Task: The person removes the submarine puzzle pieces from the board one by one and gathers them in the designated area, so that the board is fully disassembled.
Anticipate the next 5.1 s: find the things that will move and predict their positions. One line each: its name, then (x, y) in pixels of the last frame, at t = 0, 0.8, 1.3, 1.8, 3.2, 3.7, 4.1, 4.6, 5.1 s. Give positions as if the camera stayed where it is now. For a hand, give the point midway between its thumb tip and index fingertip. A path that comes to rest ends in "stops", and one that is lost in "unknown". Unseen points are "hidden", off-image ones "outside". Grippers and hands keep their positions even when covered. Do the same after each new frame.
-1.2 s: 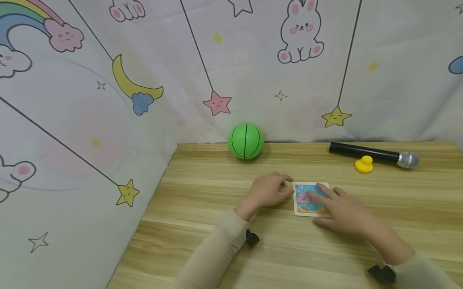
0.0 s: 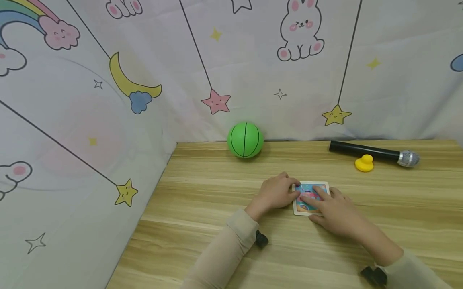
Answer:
blue and purple corner puzzle piece: (299, 187) (299, 187) (299, 188) (299, 187) (269, 184) (251, 184) stops
left hand: (295, 188) (294, 188) (295, 188) (294, 187) (263, 178) (245, 179) (243, 179) (249, 177) (274, 179)

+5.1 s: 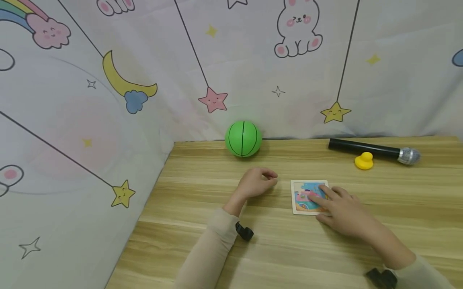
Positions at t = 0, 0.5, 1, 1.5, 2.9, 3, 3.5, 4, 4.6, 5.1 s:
blue edge puzzle piece with periscope: (309, 185) (309, 185) (309, 185) (310, 185) (287, 182) (283, 181) (266, 182) stops
left hand: (272, 178) (293, 185) (299, 187) (299, 188) (277, 180) (272, 179) (256, 180) (253, 181) (256, 179) (276, 181)

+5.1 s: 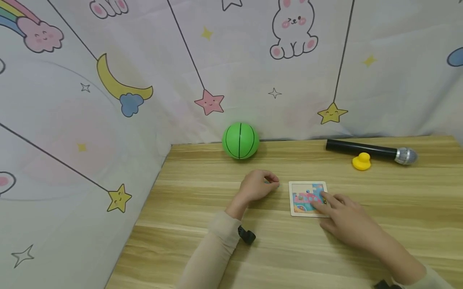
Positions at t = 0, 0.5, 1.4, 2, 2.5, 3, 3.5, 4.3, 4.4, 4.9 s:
light blue corner puzzle piece: (318, 188) (318, 188) (318, 188) (319, 187) (316, 186) (294, 182) (275, 182) (275, 186) (274, 186) hidden
left hand: (273, 183) (296, 188) (309, 191) (309, 189) (305, 187) (283, 182) (267, 184) (266, 184) (267, 184) (280, 187)
right hand: (309, 210) (310, 217) (310, 217) (310, 217) (311, 217) (310, 217) (310, 217) (310, 217) (310, 217) (301, 216)

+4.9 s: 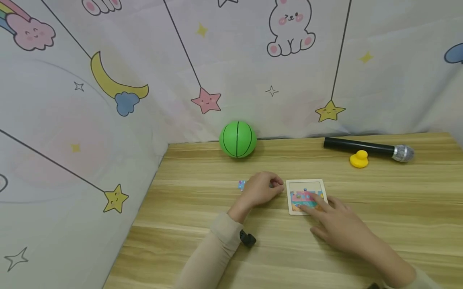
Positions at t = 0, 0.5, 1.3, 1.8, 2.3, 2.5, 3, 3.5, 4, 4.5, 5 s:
pink submarine tail puzzle piece: (295, 196) (295, 196) (296, 196) (295, 193) (270, 193) (259, 194) (241, 198) stops
left hand: (278, 186) (287, 193) (287, 193) (285, 189) (262, 188) (251, 189) (234, 193) (234, 193) (251, 190) (273, 189) (293, 193)

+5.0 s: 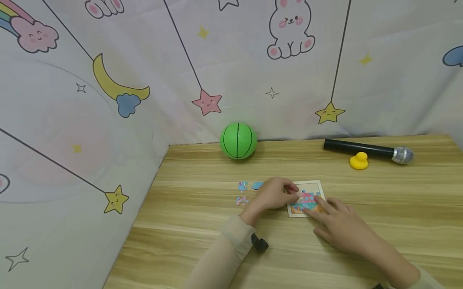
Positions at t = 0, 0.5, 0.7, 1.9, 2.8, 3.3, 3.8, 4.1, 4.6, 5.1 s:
pink submarine body puzzle piece: (305, 198) (305, 198) (305, 198) (303, 195) (265, 193) (255, 198) stops
left hand: (293, 194) (298, 198) (298, 198) (296, 191) (259, 188) (250, 194) (251, 196) (252, 196) (261, 193) (286, 193)

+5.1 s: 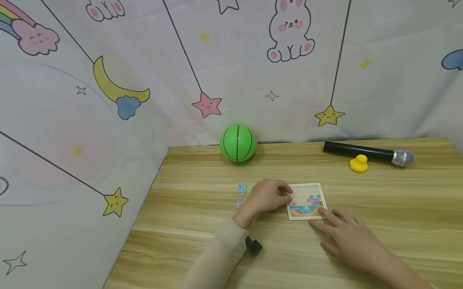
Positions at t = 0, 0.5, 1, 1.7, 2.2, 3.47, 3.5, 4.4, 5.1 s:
pink and blue submarine nose puzzle piece: (314, 200) (314, 200) (314, 200) (316, 200) (311, 198) (273, 204) (273, 204) hidden hidden
left hand: (286, 195) (301, 198) (304, 201) (305, 199) (302, 198) (263, 202) (263, 202) (275, 202) (287, 205)
right hand: (309, 230) (309, 229) (309, 230) (309, 230) (309, 230) (309, 230) (309, 230) (307, 224) (307, 219)

